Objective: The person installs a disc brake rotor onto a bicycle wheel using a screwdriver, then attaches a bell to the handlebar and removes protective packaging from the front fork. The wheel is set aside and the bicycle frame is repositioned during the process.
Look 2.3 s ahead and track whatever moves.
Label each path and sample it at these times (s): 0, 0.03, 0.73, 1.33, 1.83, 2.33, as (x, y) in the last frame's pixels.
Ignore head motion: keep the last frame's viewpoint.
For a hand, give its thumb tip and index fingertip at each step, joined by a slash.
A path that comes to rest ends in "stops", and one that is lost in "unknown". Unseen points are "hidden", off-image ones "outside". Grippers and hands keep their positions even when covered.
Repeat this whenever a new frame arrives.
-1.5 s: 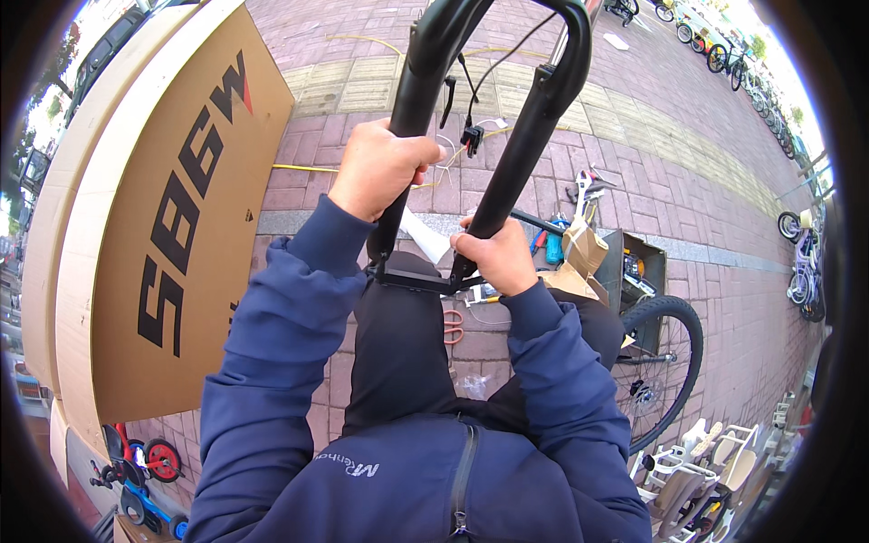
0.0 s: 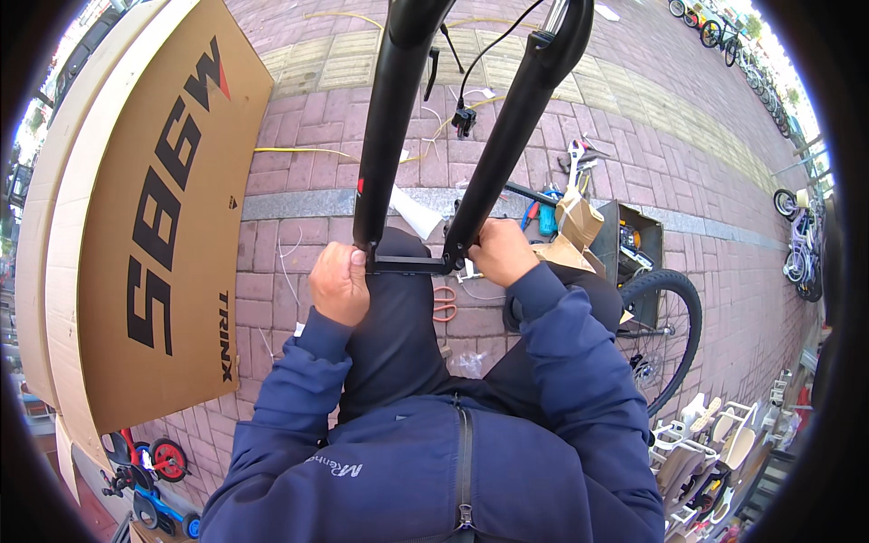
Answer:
black axle with lever: (464, 254) (469, 248) (463, 276) (468, 258) (473, 252) hidden
right hand: (466, 254)/(467, 247) (473, 247)/(471, 237) (462, 293)/(475, 288) (471, 253)/(473, 245) (483, 254)/(486, 250) (481, 245)/(471, 219)

